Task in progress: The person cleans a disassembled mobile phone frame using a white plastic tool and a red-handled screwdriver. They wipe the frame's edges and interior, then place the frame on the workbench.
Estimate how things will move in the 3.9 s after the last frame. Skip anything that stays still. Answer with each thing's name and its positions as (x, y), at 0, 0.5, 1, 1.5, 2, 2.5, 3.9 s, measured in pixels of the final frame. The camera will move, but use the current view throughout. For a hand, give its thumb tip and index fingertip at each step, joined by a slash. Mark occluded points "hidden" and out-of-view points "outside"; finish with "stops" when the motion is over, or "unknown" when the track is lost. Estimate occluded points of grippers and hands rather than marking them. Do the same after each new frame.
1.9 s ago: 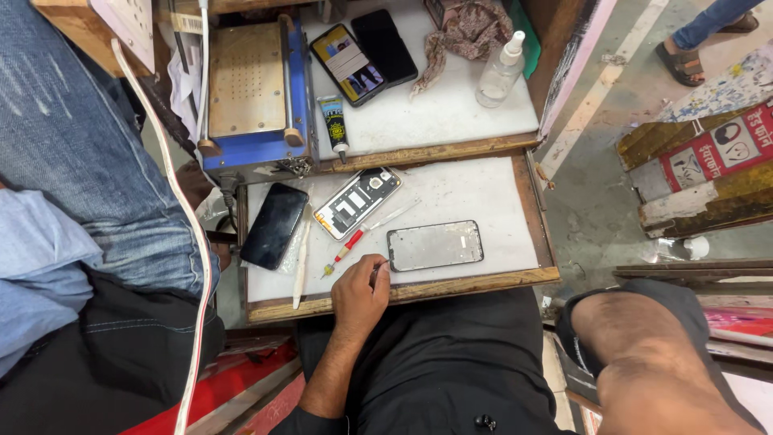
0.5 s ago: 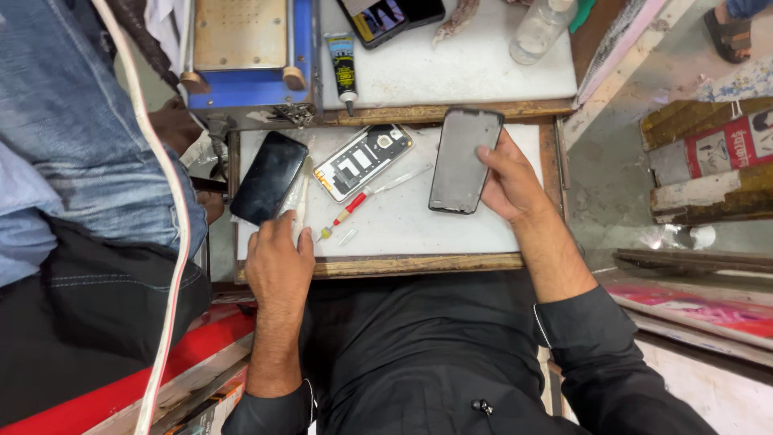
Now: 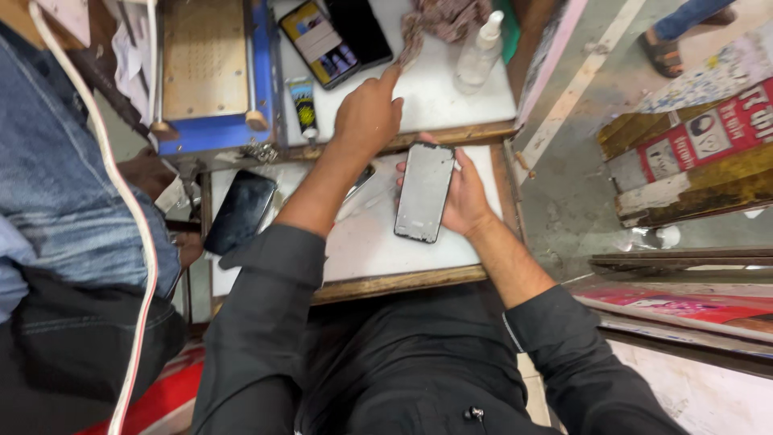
grey phone frame with black rim: (424, 192) (430, 191) (429, 195) (444, 188) stops
pink patterned cloth: (444, 22) (447, 4) (385, 256) (474, 235) (467, 277) (463, 275) hidden
left hand: (408, 96)/(403, 54) (439, 9)/outside (373, 171)/(371, 174) (474, 228)/(467, 194) (468, 250)/(470, 237) (467, 260)/(472, 239) (452, 252)/(424, 205)
right hand: (454, 134)/(410, 121) (454, 119)/(401, 115) (449, 131)/(398, 131) (471, 134)/(422, 129) (469, 137)/(420, 132) (480, 139)/(433, 132) (480, 153)/(444, 133)

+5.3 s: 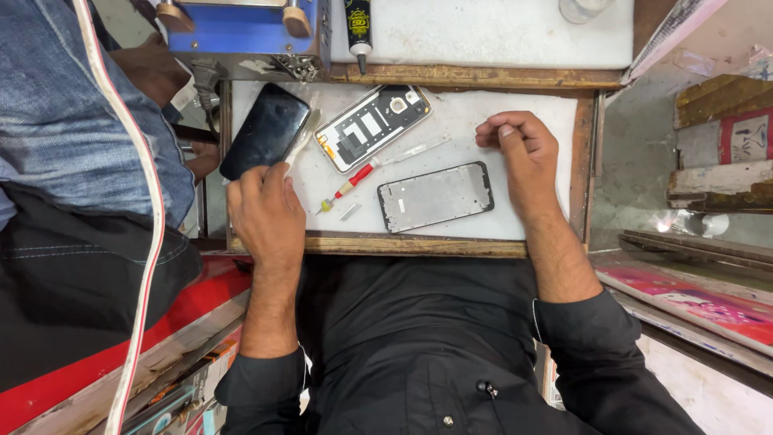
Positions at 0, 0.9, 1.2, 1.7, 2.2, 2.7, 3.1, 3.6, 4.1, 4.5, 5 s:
red-handled screwdriver: (349, 185) (349, 185) (346, 177) (339, 174) (334, 171) (354, 177) (359, 192) (307, 182) stops
small metal blade: (349, 211) (315, 183) hidden hidden hidden hidden hidden (330, 206) stops
left hand: (290, 183)/(284, 167) (313, 191)/(311, 173) (321, 189)/(314, 172) (336, 192)/(325, 188) (334, 191)/(326, 186) (345, 191)/(335, 186) (358, 214)/(348, 208) (304, 201)/(286, 192) (287, 188)/(272, 177) (282, 176)/(268, 166) (288, 174)/(277, 163)
right hand: (504, 127)/(492, 123) (504, 132)/(493, 125) (503, 133)/(491, 128) outside (585, 326)/(559, 300) (505, 186)/(502, 167) (507, 188)/(504, 169) (476, 223)/(482, 165) (463, 224)/(486, 176) (473, 216)/(487, 166) (500, 193)/(510, 161)

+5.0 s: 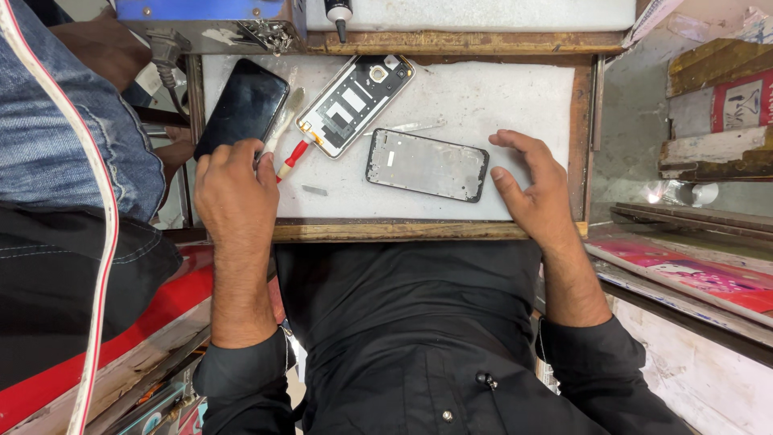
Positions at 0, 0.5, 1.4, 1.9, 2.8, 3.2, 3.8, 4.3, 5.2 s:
grey phone frame with black rim: (426, 166) (426, 166) (426, 166) (426, 166) (434, 170) (442, 140) (452, 188) stops
small metal blade: (314, 190) (314, 190) (314, 190) (314, 190) (320, 187) (322, 185) (375, 183) (390, 184) (396, 185)
left hand: (268, 157)/(255, 145) (273, 160)/(258, 148) (285, 177)/(268, 169) (275, 162)/(262, 151) (310, 203)/(305, 196) (318, 192)/(317, 176) (373, 193)/(371, 183) (391, 193)/(386, 183) (399, 190)/(395, 181)
right hand: (494, 169)/(503, 134) (499, 164)/(506, 136) (505, 165)/(510, 139) (502, 166)/(502, 145) (479, 211)/(499, 152) (489, 145)/(515, 102) (415, 159)/(414, 135) (418, 181)/(417, 162) (423, 180)/(420, 163)

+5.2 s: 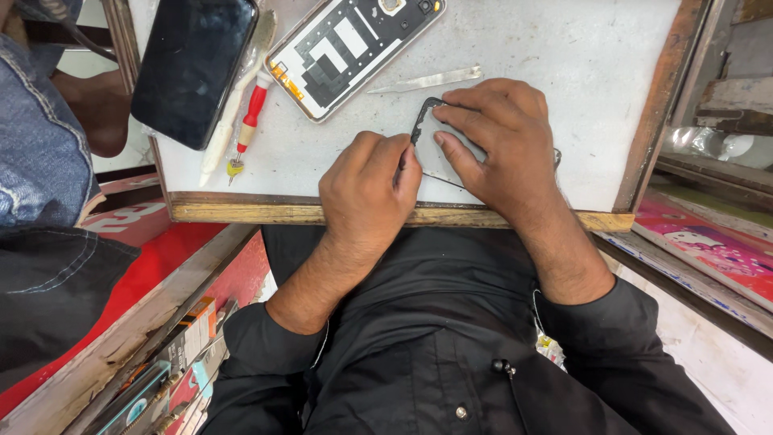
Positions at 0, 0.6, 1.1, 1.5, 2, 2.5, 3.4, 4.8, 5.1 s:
small metal blade: (408, 147) hidden hidden hidden hidden hidden (405, 149) (396, 143) (372, 133)
left hand: (410, 149)/(405, 140) (414, 144)/(410, 139) (415, 141)/(410, 134) (412, 140)/(407, 144) (411, 140)/(406, 144) (410, 140)/(407, 139) (409, 138)/(404, 137) (400, 147)/(399, 139) (370, 144)/(366, 127)

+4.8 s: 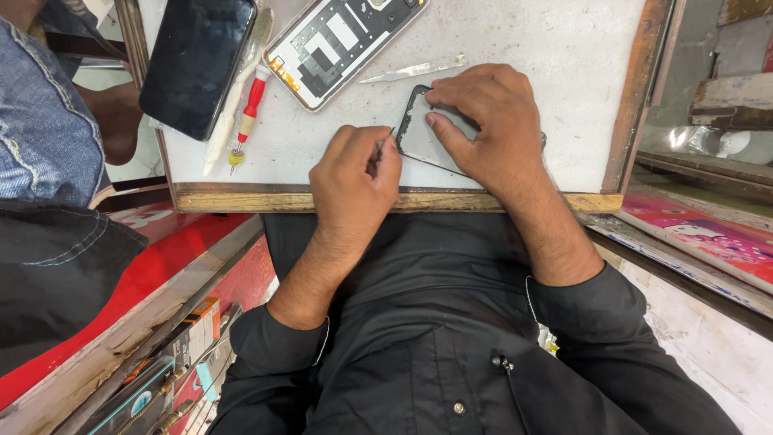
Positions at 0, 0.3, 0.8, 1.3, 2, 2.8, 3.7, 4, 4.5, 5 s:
white plastic toothbrush: (234, 94) (234, 94) (243, 83) (306, 156) (366, 174) (376, 159) (412, 210) (392, 210) (422, 229) (428, 225)
small metal blade: (389, 135) (366, 127) stops
left hand: (394, 141)/(392, 133) (365, 139)/(361, 123) (237, 130)/(224, 118) (306, 171)/(292, 141) (354, 201)/(362, 156) (362, 196)/(367, 149) (391, 228)/(404, 187) (380, 233)/(386, 197) (407, 242)/(416, 205) (416, 252)/(429, 212)
right hand: (430, 118)/(433, 101) (430, 118)/(433, 101) (431, 116)/(432, 99) (432, 112)/(431, 97) (431, 109)/(430, 96) (435, 107)/(432, 96) (455, 99)/(440, 83) (462, 99)/(443, 83) (467, 87)/(448, 74) (485, 77)/(471, 63)

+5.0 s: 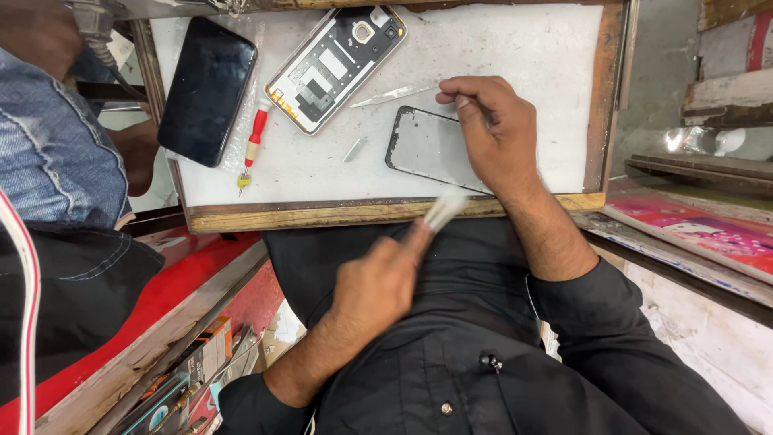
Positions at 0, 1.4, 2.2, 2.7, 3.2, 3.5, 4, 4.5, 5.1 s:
grey phone frame with black rim: (453, 151) (450, 151) (451, 151) (454, 138) (459, 141) stops
white plastic toothbrush: (422, 234) (475, 240) (366, 163) (412, 156) (469, 183) (475, 180) (410, 135) (389, 140) (381, 142)
left hand: (414, 262)/(424, 223) (458, 259)/(470, 225) (364, 190)/(357, 154) (414, 188)/(415, 148) (455, 213)/(465, 180) (462, 212)/(484, 176) (411, 168)/(415, 130) (381, 170)/(384, 134) (373, 171)/(378, 130)
right hand: (464, 96)/(450, 85) (529, 63)/(528, 47) (493, 200)/(514, 137) (495, 195)/(529, 129) (563, 174)/(585, 120) (579, 163)/(605, 119) (519, 164)/(544, 122) (486, 193)/(523, 126) (488, 187)/(526, 126)

